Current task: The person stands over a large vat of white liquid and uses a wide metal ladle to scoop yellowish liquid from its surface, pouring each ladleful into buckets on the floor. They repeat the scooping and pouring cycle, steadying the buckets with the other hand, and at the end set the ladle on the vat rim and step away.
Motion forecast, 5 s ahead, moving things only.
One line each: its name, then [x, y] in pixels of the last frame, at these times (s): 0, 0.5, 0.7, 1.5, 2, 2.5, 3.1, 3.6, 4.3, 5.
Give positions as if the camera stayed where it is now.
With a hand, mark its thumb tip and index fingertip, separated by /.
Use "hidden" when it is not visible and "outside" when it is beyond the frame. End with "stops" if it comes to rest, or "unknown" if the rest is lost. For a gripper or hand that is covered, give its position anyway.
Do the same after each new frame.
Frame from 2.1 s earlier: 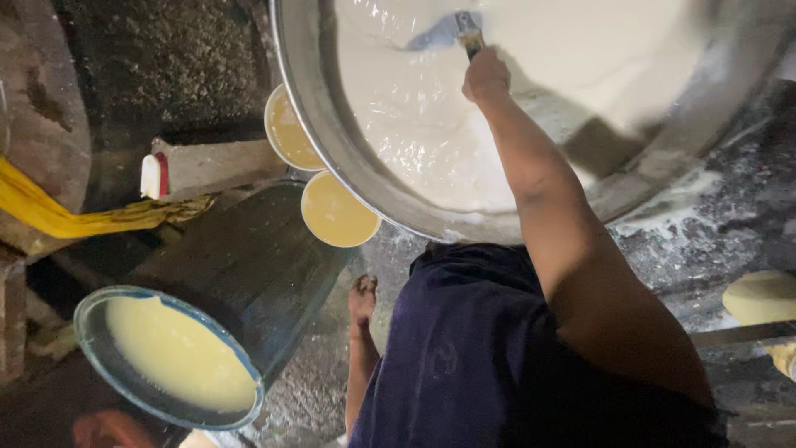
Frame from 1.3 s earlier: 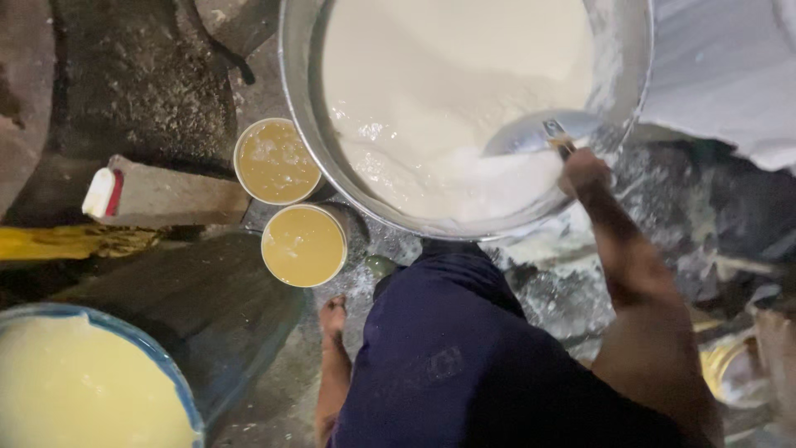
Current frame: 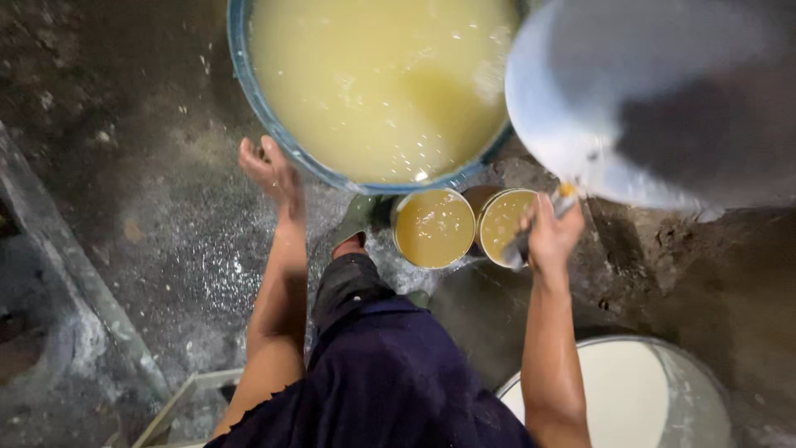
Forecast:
wide metal ladle: [647, 106] [464, 66] [391, 88] [538, 187] [612, 396] [601, 419] [548, 408] outside outside outside
left hand: [265, 139]/[243, 137] [283, 156]/[263, 152] [282, 159]/[262, 157] [247, 154]/[259, 155] [308, 279]/[294, 287] [416, 277]/[411, 266] [371, 373]/[373, 366] [403, 433]/[395, 429] [384, 396]/[401, 388] [392, 382]/[402, 371]
right hand: [540, 198]/[549, 195] [445, 156]/[449, 159] [410, 175]/[414, 174] [505, 283]/[506, 284] outside [548, 428]/[546, 432] outside outside outside outside

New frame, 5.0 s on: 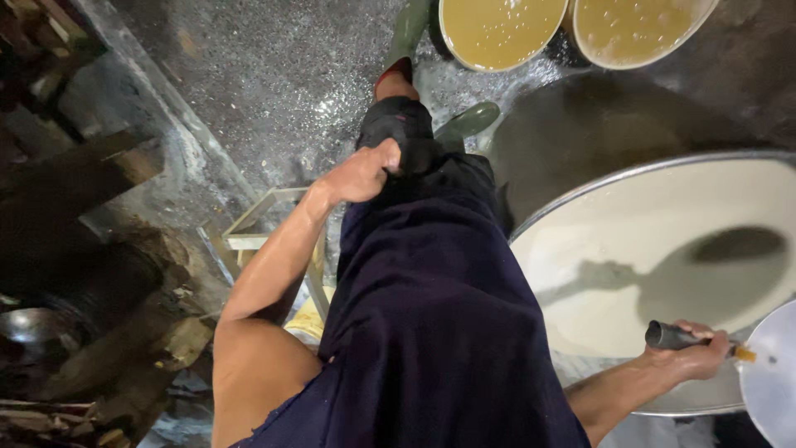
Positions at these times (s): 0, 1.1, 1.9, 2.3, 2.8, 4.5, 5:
wide metal ladle: [771, 373] outside outside outside [686, 246] hidden outside
left hand: [378, 172]/[391, 161] outside outside outside [366, 40]/[357, 21] [488, 18]/[479, 15] outside
right hand: [725, 331]/[712, 339] outside outside [555, 121]/[556, 131] [587, 251]/[579, 256] [727, 315]/[722, 317] outside

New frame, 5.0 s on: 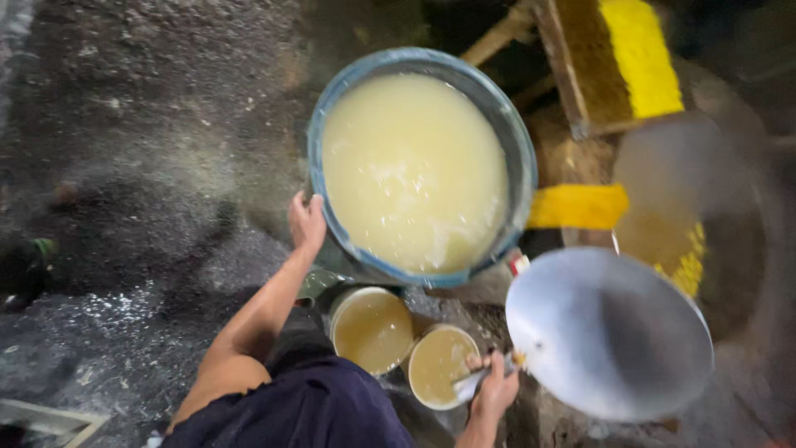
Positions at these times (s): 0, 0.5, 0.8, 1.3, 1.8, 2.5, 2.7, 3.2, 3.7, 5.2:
wide metal ladle: [604, 333] [477, 194] [404, 206] [422, 201] [487, 407] outside outside outside outside [435, 213]
left hand: [318, 190]/[302, 186] [319, 209]/[305, 202] [316, 212]/[300, 203] [307, 202]/[288, 197] [285, 173]/[288, 178] [358, 361]/[355, 339] [367, 384]/[370, 359] [363, 386]/[365, 359] [361, 364]/[359, 342] [316, 217]/[296, 201]
right hand: [496, 353]/[502, 350] [443, 251]/[452, 244] [392, 273]/[395, 275] [393, 282]/[396, 287] outside outside outside outside outside [401, 270]/[401, 272]

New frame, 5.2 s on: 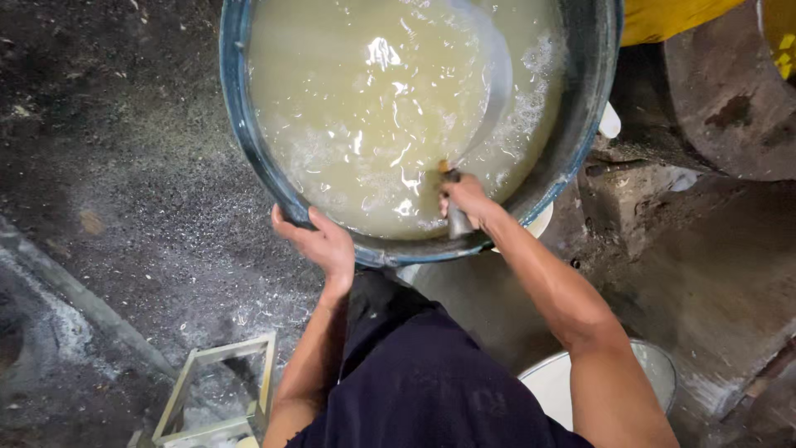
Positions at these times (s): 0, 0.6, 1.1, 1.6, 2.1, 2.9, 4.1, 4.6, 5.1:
wide metal ladle: [454, 85] [426, 94] [589, 274] [580, 367] [546, 354] outside [621, 378] [567, 366] [519, 384]
left hand: [312, 211]/[277, 205] [300, 203]/[266, 196] [265, 163]/[233, 157] [369, 258]/[349, 250] [450, 291]/[446, 268] [426, 288]/[422, 274] [439, 301]/[431, 309] [440, 289]/[431, 294] [451, 293]/[442, 294]
right hand: [437, 189]/[438, 187] [434, 232]/[442, 232] [535, 355]/[536, 355] [526, 388]/[524, 392] [504, 364]/[502, 367] [495, 443]/[502, 447] [586, 397]/[596, 399] [540, 391]/[547, 389] [493, 409]/[498, 406]

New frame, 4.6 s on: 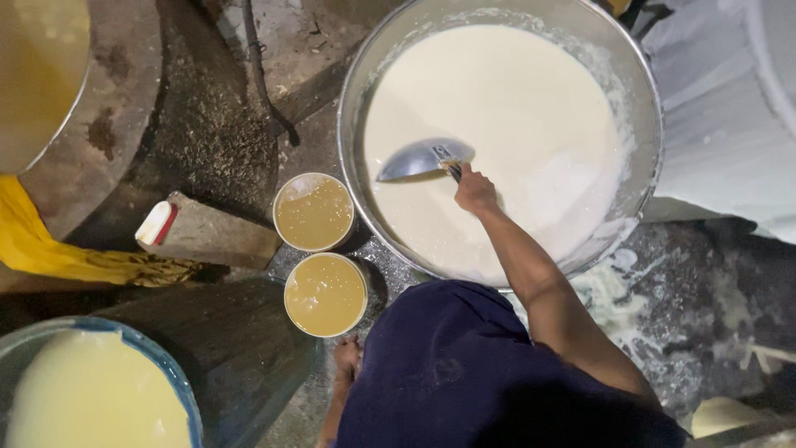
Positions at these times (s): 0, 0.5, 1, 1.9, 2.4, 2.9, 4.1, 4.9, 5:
wide metal ladle: [425, 159] [479, 194] [546, 205] [562, 113] [576, 155] [588, 191] [539, 208] [456, 177] [437, 171]
left hand: [358, 323]/[362, 334] [360, 310]/[363, 319] [357, 303]/[361, 309] [354, 303]/[355, 304] [349, 303]/[342, 303] [375, 269]/[349, 235] [383, 275]/[353, 238] stops
right hand: [464, 184]/[466, 170] [514, 225]/[516, 212] [582, 230]/[586, 224] [619, 138]/[625, 136] unknown

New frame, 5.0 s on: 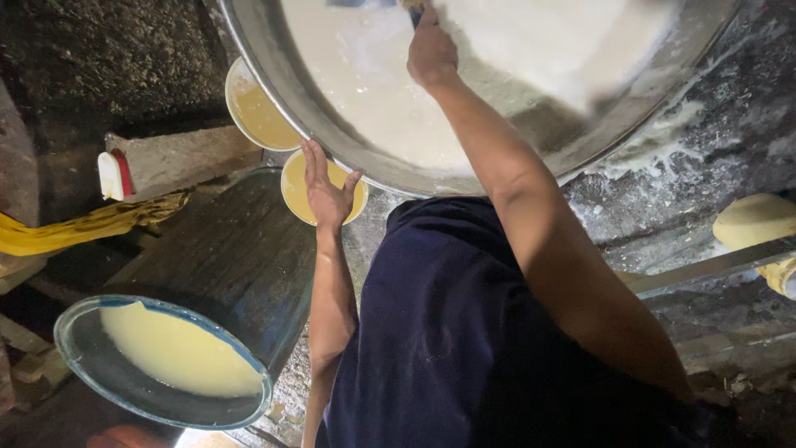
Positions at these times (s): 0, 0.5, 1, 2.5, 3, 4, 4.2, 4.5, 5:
wide metal ladle: [396, 4] [371, 46] [427, 78] [720, 109] outside outside [641, 19] [621, 48] [584, 32]
left hand: [361, 175]/[311, 141] [362, 164]/[312, 131] [367, 150]/[315, 116] [379, 142]/[327, 106] [375, 144]/[322, 107] [363, 176]/[313, 141] [362, 180]/[313, 147] [361, 185]/[311, 153] [361, 191]/[309, 158]
right hand: [417, 39]/[433, 3] [415, 75]/[416, 51] [478, 115]/[479, 92] outside outside [597, 41]/[603, 55] [572, 73]/[571, 81] [555, 104]/[557, 109] [532, 87]/[540, 94]

